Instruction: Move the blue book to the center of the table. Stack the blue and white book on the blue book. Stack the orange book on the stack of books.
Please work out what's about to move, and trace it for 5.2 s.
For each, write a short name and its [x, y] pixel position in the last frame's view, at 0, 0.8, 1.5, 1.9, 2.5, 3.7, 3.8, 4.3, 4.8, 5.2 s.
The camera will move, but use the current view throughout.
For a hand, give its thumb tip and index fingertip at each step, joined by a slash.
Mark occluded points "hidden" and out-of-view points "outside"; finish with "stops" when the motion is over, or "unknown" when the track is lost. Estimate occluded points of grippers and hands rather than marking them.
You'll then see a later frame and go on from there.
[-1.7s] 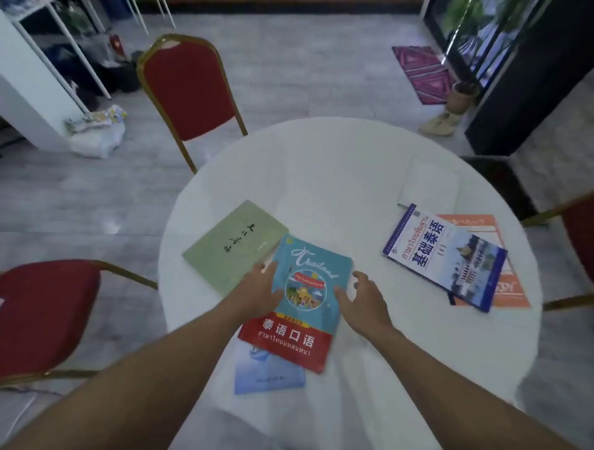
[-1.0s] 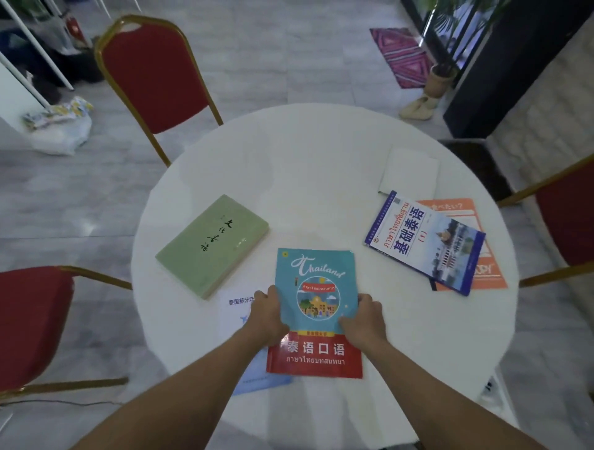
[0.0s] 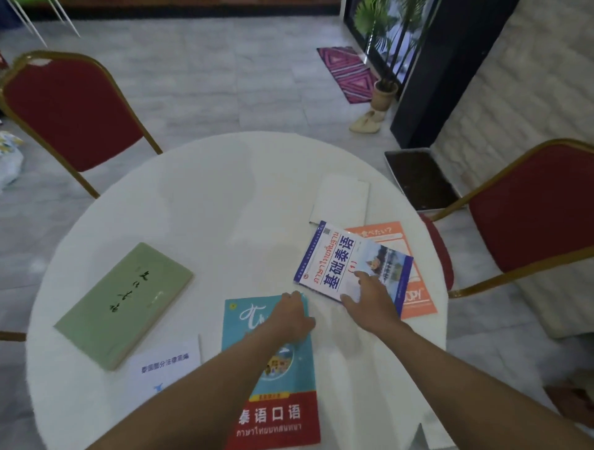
blue and white Thai textbook: [354, 267] [355, 279] [311, 320] [273, 365] [265, 375] [267, 373] [268, 373] [280, 330] stops
orange Snoopy notebook: [401, 260] [401, 260] [401, 260] [401, 260] [401, 260] [401, 260] [401, 260] [401, 260] [387, 280] [354, 292]
left hand: [313, 316]/[300, 297] [349, 289]/[328, 291] [275, 311]/[276, 286] [246, 355]/[232, 321] [236, 362]/[229, 346] [244, 361]/[231, 347] [249, 360]/[232, 343] [353, 290]/[333, 273] [361, 285]/[351, 269] [321, 291]/[324, 279]
right hand: [340, 292]/[355, 271] [361, 275]/[376, 253] [326, 318]/[340, 303] [293, 368]/[310, 353] [291, 375]/[312, 346] [301, 364]/[306, 349] [299, 363]/[306, 347] [380, 292]/[393, 277] [390, 288]/[417, 275] [365, 302]/[387, 284]

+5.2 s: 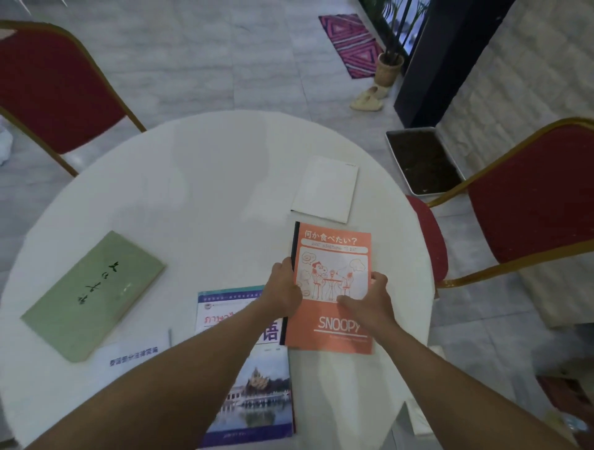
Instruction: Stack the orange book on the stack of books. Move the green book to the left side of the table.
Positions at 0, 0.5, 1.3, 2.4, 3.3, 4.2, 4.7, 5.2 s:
orange Snoopy notebook: [329, 288] [248, 352] [244, 365] [270, 330] [269, 319] stops
green book: [94, 294] [94, 294] [94, 294] [94, 294] [109, 286] [159, 259] [154, 261] [146, 250]
left hand: [296, 286]/[300, 272] [216, 346]/[206, 328] [215, 367]/[206, 345] [227, 315]/[214, 299] [70, 294]/[52, 285] [128, 301]/[96, 294] [133, 309]/[112, 302] [249, 211]/[230, 203]
right hand: [342, 298]/[367, 278] [255, 362]/[287, 328] [249, 366]/[278, 350] [272, 299]/[298, 275] [99, 313]/[128, 296] [161, 297]/[189, 275] [166, 309]/[195, 284] [275, 217]/[300, 207]

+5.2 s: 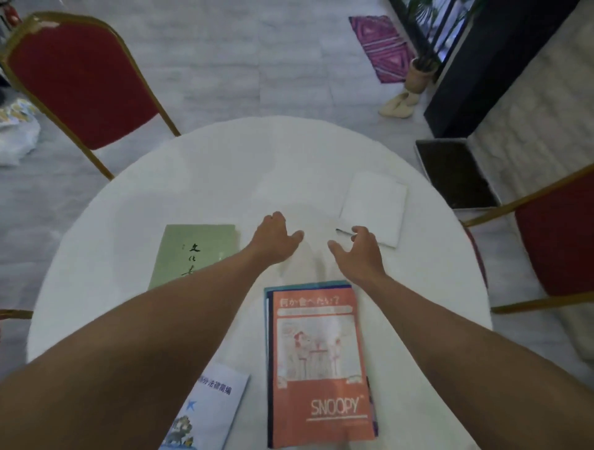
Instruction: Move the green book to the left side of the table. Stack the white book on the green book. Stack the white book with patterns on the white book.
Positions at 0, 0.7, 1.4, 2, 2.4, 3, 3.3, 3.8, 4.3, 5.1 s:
plain white book: [373, 208] [367, 214] [231, 244] [184, 272] [174, 277] [171, 278] [171, 278] hidden hidden hidden
white and blue booklet with airplane illustration: [197, 418] [197, 418] [197, 418] [197, 418] [197, 418] [182, 433] [170, 381] [179, 281] [187, 272] [191, 273]
left hand: [303, 231]/[280, 220] [341, 226]/[336, 220] [192, 267]/[194, 254] [158, 290]/[152, 282] [164, 311]/[138, 296] [181, 371]/[177, 356] [164, 333]/[154, 325] [159, 250]/[153, 243] [175, 262]/[164, 264] [179, 265]/[163, 250]
right hand: [330, 239]/[354, 229] [376, 237]/[390, 232] [242, 264]/[262, 243] [202, 296]/[224, 282] [200, 321]/[236, 285] [199, 388]/[216, 356] [178, 330]/[198, 313] [213, 281]/[214, 270] [227, 267]/[225, 256] [219, 271]/[231, 262]

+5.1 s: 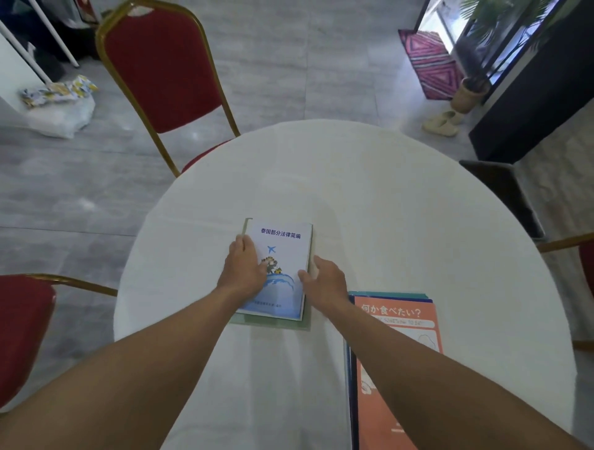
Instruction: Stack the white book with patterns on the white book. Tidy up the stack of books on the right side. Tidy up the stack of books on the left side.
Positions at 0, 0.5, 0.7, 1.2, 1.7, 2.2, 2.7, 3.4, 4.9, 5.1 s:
orange Snoopy notebook: [399, 357] [401, 373] [397, 372] [407, 367] [435, 318] [426, 311] [426, 308] [401, 307] [386, 278] [386, 278]
left hand: [264, 259]/[246, 241] [353, 331]/[320, 313] [379, 360]/[346, 344] [384, 343]/[369, 327] [388, 301]/[399, 280] [378, 308]/[382, 283] [383, 304]/[385, 278] [362, 292]/[357, 289] [250, 269]/[227, 270] [250, 271]/[229, 275]
right hand: [303, 269]/[310, 262] [386, 315]/[415, 304] [396, 344]/[432, 332] [411, 351]/[424, 327] [450, 307]/[468, 284] [445, 313]/[454, 294] [446, 313]/[455, 293] [432, 303]/[428, 293] [294, 272]/[314, 261] [281, 275]/[306, 269]

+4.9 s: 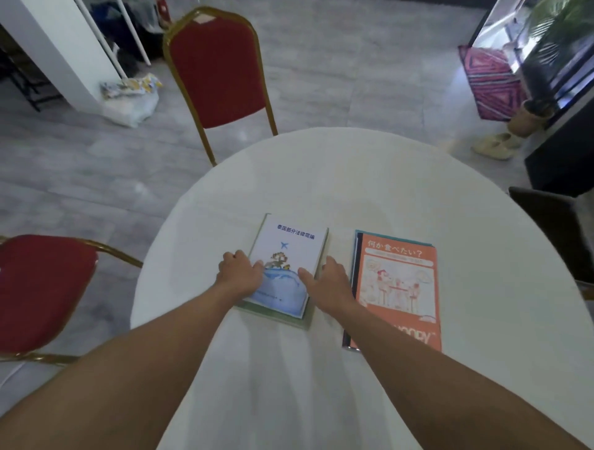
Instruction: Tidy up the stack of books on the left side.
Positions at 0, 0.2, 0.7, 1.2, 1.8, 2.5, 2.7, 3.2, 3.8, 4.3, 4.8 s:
green book: [277, 315] [272, 314] [269, 316] [284, 216] [286, 234] [289, 239] [290, 243] [291, 247] [291, 247] [296, 213] [294, 256]
white and blue booklet with airplane illustration: [283, 264] [281, 263] [281, 264] [284, 257] [286, 274] [287, 278] [287, 281] [288, 284] [288, 285] [291, 277] [287, 312]
left hand: [261, 260]/[240, 258] [261, 263]/[242, 264] [265, 267]/[255, 269] [260, 264]/[255, 232] [259, 273]/[255, 240] [259, 277]/[261, 240] [260, 279]/[261, 242] [260, 283]/[260, 243] [261, 285]/[264, 245] [264, 275]/[260, 254] [261, 304]/[253, 303]
right hand: [301, 269]/[323, 263] [289, 272]/[315, 271] [286, 276]/[317, 268] [309, 265]/[320, 239] [315, 275]/[317, 250] [316, 278]/[318, 254] [315, 281]/[317, 257] [317, 283]/[319, 261] [318, 285]/[319, 260] [320, 275]/[324, 251] [313, 302]/[322, 304]

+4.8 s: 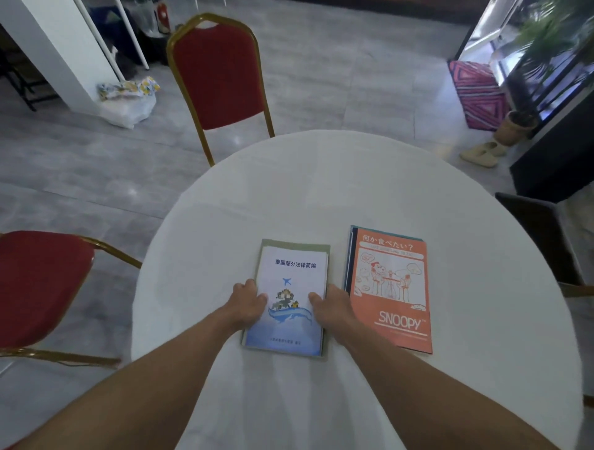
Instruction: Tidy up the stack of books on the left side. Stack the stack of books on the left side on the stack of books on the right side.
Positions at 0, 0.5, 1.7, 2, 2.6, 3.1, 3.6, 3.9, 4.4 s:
orange Snoopy notebook: [390, 287] [390, 287] [381, 265] [374, 257] stops
green book: [295, 246] [287, 250] [301, 247] [301, 247] [301, 247] [285, 249] [287, 234] [335, 207] [387, 204]
white and blue booklet with airplane illustration: [288, 299] [278, 305] [288, 297] [288, 297] [288, 297] [277, 304] [277, 292] [325, 257] [382, 251]
left hand: [262, 292]/[254, 293] [254, 294]/[240, 286] [343, 260]/[337, 257] [339, 256]/[333, 249] [294, 259]/[281, 250] [256, 287]/[239, 291] [257, 275]/[240, 276] [300, 241]/[297, 247] [358, 236]/[342, 241]
right hand: [312, 291]/[320, 294] [301, 296]/[311, 301] [404, 267]/[408, 268] [397, 258]/[404, 257] [331, 268]/[341, 266] [287, 299]/[311, 299] [293, 289]/[314, 283] [340, 258]/[351, 253] [392, 248]/[397, 250]

